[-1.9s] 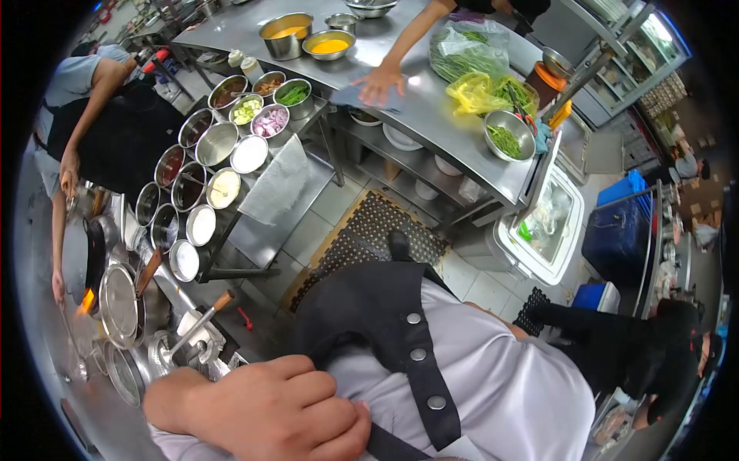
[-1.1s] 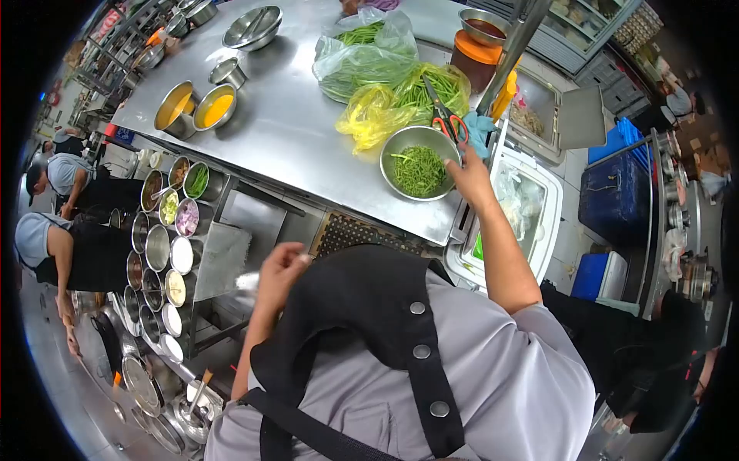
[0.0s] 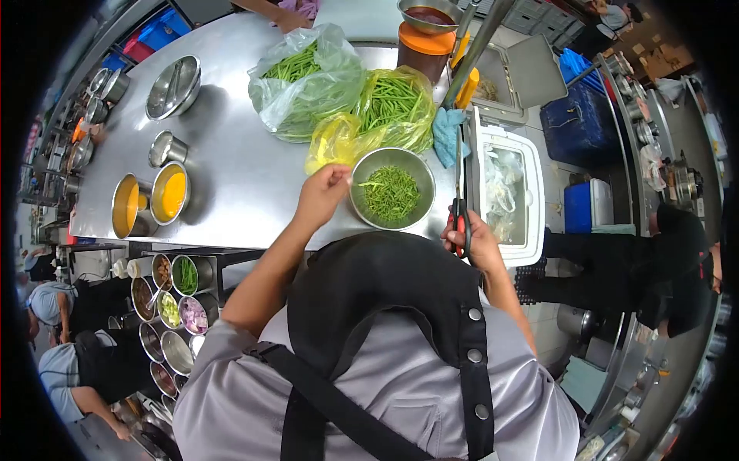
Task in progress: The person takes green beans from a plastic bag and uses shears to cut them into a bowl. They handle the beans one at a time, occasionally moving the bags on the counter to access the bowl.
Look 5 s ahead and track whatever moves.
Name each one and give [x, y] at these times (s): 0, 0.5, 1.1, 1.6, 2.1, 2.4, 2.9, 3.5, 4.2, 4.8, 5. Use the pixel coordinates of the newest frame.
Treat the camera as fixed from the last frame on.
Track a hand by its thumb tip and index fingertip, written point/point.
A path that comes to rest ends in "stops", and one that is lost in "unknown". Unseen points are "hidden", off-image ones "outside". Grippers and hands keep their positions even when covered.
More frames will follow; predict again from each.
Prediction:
red and black kitchen shears: [461, 202] [447, 201] [446, 177] [454, 158] [469, 163] [463, 170] [482, 171] [472, 152] [472, 150] [465, 133] [476, 171]
steel bowl of bean trimmings: [393, 189] [393, 189] [393, 189] [393, 189] [393, 189] [393, 189] [423, 184] [435, 184] [434, 186] [424, 162] [426, 160]
yellow plastic bag of green beans: [379, 118] [380, 115] [374, 121] [374, 121] [374, 121] [374, 121] [374, 121] [375, 123] [335, 160] [340, 161] [347, 155]
pale green translucent bag of green beans: [306, 85] [306, 85] [306, 85] [297, 83] [277, 128] [272, 139] [258, 141] stops
left hand: [349, 181]/[349, 173] [361, 132]/[363, 116] [377, 115]/[371, 95] [314, 116]/[302, 94] [274, 182]/[264, 160] [272, 183]/[261, 159] [400, 168]/[395, 153] [378, 166]/[391, 148] [333, 215]/[345, 204] [325, 172]/[327, 166] [328, 174]/[326, 169]
right hand: [449, 235]/[450, 212] [442, 220]/[447, 204] [439, 198]/[449, 183] [453, 178]/[460, 160] [465, 180]/[473, 162] [463, 185]/[471, 166] [480, 189]/[488, 170] [469, 178]/[481, 151] [473, 176]/[482, 148] [469, 159]/[478, 135] [473, 187]/[479, 165]

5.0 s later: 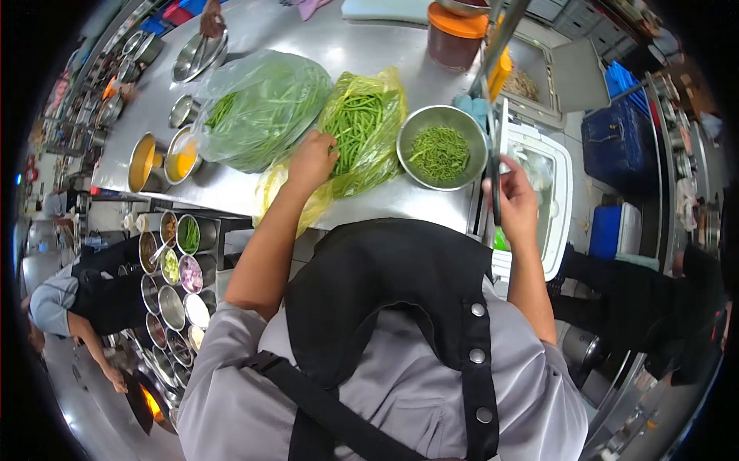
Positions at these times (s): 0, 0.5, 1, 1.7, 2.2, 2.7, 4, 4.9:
red and black kitchen shears: [494, 167] [462, 205] [464, 198] [462, 198] [477, 189] [458, 196] stops
green bean: hidden [405, 135] [428, 157] [404, 138] hidden hidden hidden hidden
left hand: [335, 150]/[333, 145] [390, 147]/[389, 139] [413, 167]/[411, 158] [409, 140]/[408, 137] [324, 122]/[326, 118] [348, 149]/[339, 143] [405, 153]/[397, 148] [400, 154]/[391, 150]
right hand: [486, 184]/[498, 161] [467, 241]/[464, 207] [465, 228]/[463, 207] [465, 230]/[462, 204] [479, 222]/[475, 192] [456, 226]/[459, 197] [452, 229]/[453, 199] [454, 227]/[454, 205]

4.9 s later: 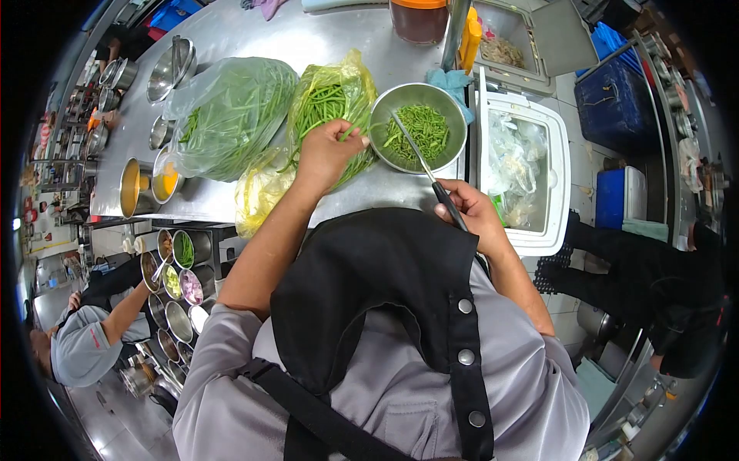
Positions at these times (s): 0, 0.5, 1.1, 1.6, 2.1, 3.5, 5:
red and black kitchen shears: [433, 180] [431, 180] [431, 181] [426, 183] [440, 178] [449, 177] [443, 180]
yellow plastic bag of green beans: [323, 118] [323, 118] [323, 118] [323, 118] [323, 118] [323, 118] [313, 136]
green bean: [353, 126] [332, 117] [350, 120] [356, 124] hidden hidden hidden
left hand: [367, 142]/[357, 139] [337, 110]/[336, 110] [350, 116]/[348, 118] [361, 121]/[357, 121] [268, 119]/[267, 118] [277, 91]/[262, 77] [285, 193]/[277, 172]
right hand: [434, 212]/[433, 188] [440, 217]/[434, 187] [439, 217]/[435, 186] [435, 218]/[429, 186] [441, 207]/[443, 184] [449, 206]/[451, 184] [446, 203]/[443, 190]

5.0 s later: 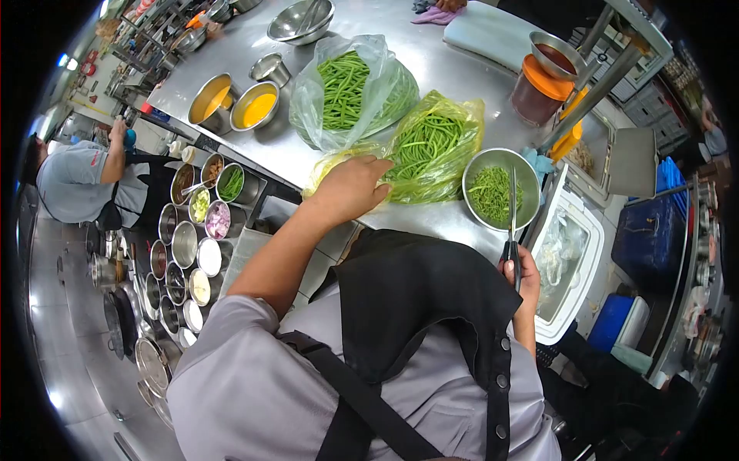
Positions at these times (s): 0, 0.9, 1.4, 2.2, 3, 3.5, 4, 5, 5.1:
curved green bean: hidden hidden hidden [481, 179] [461, 154] hidden hidden hidden hidden
left hand: [385, 186]/[385, 164] [317, 114]/[313, 100] [411, 147]/[410, 141] [474, 188]/[470, 186] [467, 160]/[465, 156] [333, 111]/[324, 96] [419, 143]/[404, 131] [421, 115]/[422, 104] [422, 126]/[424, 117]
right hand: [509, 258]/[506, 248] [501, 258]/[508, 239] [507, 269]/[513, 249] [497, 267]/[503, 246] [499, 267]/[510, 247] [509, 258]/[510, 243] [498, 272]/[512, 246] [493, 268]/[507, 243] [493, 267]/[506, 242]

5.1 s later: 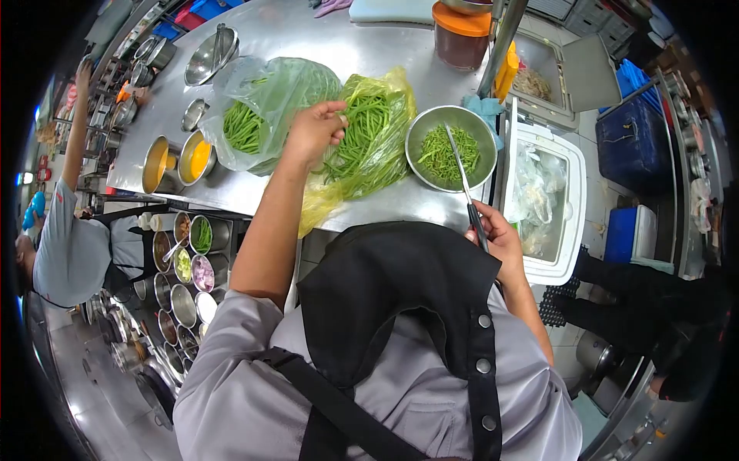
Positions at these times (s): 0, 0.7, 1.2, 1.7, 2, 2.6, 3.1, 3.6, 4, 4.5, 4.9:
red and black kitchen shears: [469, 199] [466, 204] [475, 200] [485, 206] [476, 205] [475, 204] [469, 206] stops
green bean: [342, 116] [409, 132] [428, 149] [432, 138] [437, 134] [416, 119] [408, 117] [379, 123] hidden hidden hidden
green bean: hidden hidden hidden hidden hidden hidden hidden hidden hidden [393, 136] [410, 143]
left hand: [342, 117]/[344, 107] [390, 139]/[388, 123] [415, 153]/[413, 141] [427, 142]/[426, 134] [428, 135]/[432, 131] [426, 135]/[429, 131] [420, 128]/[422, 124] [392, 127]/[394, 118] [385, 160]/[393, 152] [404, 144]/[403, 139] [422, 159]/[418, 152]
right hand: [463, 234]/[471, 202] [466, 238]/[468, 204] [471, 226]/[472, 204] [481, 235]/[483, 209] [471, 235]/[473, 210] [472, 237]/[474, 206] [469, 239]/[470, 208] [468, 235]/[470, 210] [466, 233]/[467, 207] [468, 241]/[469, 208] [468, 244]/[470, 211]

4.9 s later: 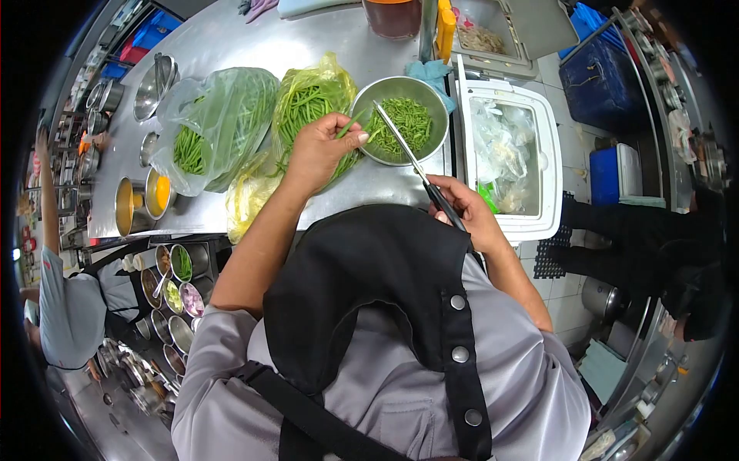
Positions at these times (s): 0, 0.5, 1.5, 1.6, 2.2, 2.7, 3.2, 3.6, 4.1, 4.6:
green bean: [349, 126] [343, 119] [332, 110] [334, 110] [344, 120] hidden hidden hidden hidden hidden
green bean: hidden hidden hidden hidden hidden hidden [280, 119] [344, 123] [351, 128] [321, 111]
left hand: [365, 139]/[359, 133] [358, 128]/[345, 125] [319, 105]/[322, 106] [317, 105]/[318, 107] [329, 114]/[332, 116] [305, 99]/[301, 95] [293, 124]/[291, 123] [324, 138]/[321, 130] [332, 140]/[330, 132] [331, 117]/[328, 111]

